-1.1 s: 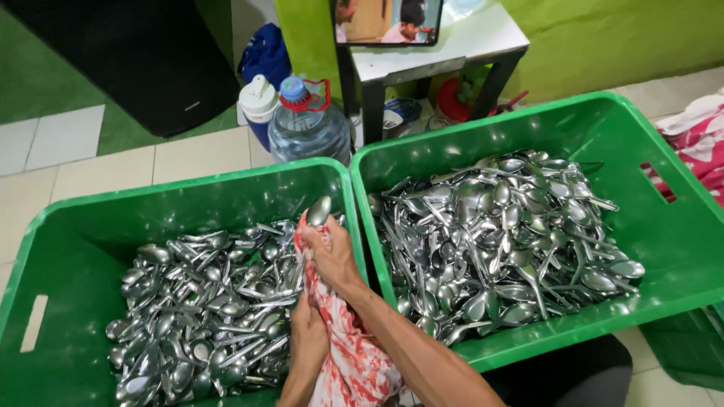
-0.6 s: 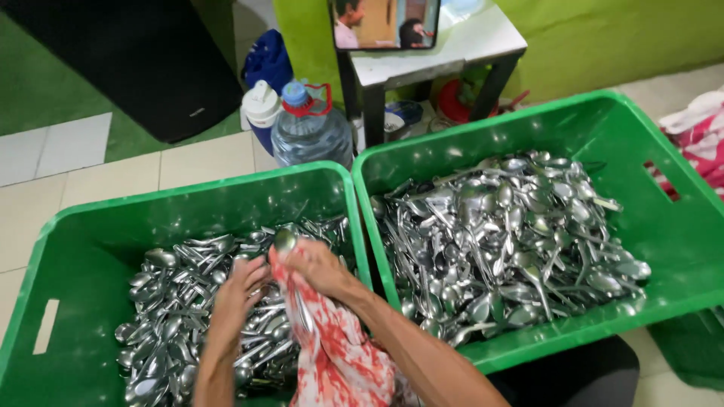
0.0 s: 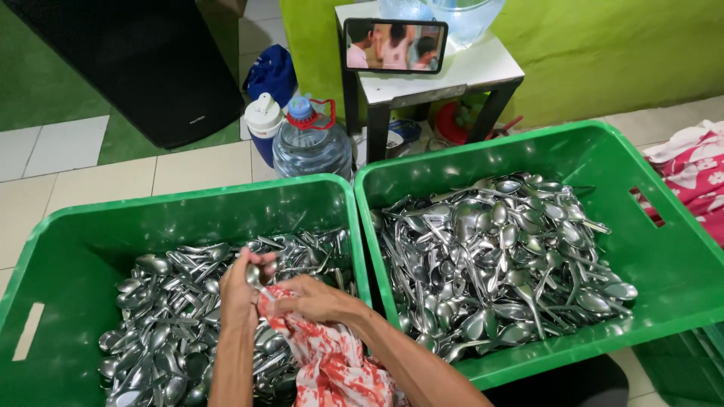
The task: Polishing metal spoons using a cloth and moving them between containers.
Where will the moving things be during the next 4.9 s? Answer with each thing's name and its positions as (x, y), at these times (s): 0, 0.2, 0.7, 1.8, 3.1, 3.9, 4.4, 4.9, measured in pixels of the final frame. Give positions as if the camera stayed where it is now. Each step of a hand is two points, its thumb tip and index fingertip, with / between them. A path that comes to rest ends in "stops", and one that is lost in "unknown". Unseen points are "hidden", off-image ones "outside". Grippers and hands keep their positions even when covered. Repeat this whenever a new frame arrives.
metal spoon: (261, 288) (259, 295) (248, 283) (220, 292) hidden hidden hidden hidden
metal spoon: hidden hidden hidden hidden (217, 288) (283, 299) (268, 296) hidden
left hand: (244, 248)/(257, 264) (223, 249)/(236, 250) (233, 253)/(238, 244) (192, 309)/(191, 309) (233, 287)/(244, 292) (278, 295)/(288, 306) (270, 319)/(274, 318) (278, 345)/(279, 335)
right hand: (273, 316)/(283, 319) (269, 313)/(274, 317) (268, 311)/(259, 295) (307, 249)/(313, 259) (280, 296)/(285, 299) (298, 268)/(294, 271) (295, 268)/(299, 276) (278, 286)/(277, 285)

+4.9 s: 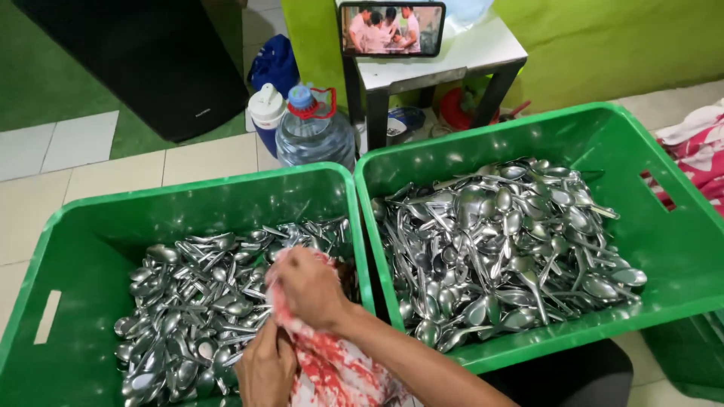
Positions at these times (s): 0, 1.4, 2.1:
red and white patterned cloth: (330, 356) (327, 368) (327, 372)
left hand: (277, 338)/(278, 328) (239, 263)/(273, 251) (193, 253)/(218, 267)
right hand: (274, 279)/(274, 279) (260, 297)/(246, 271) (254, 336)/(262, 340)

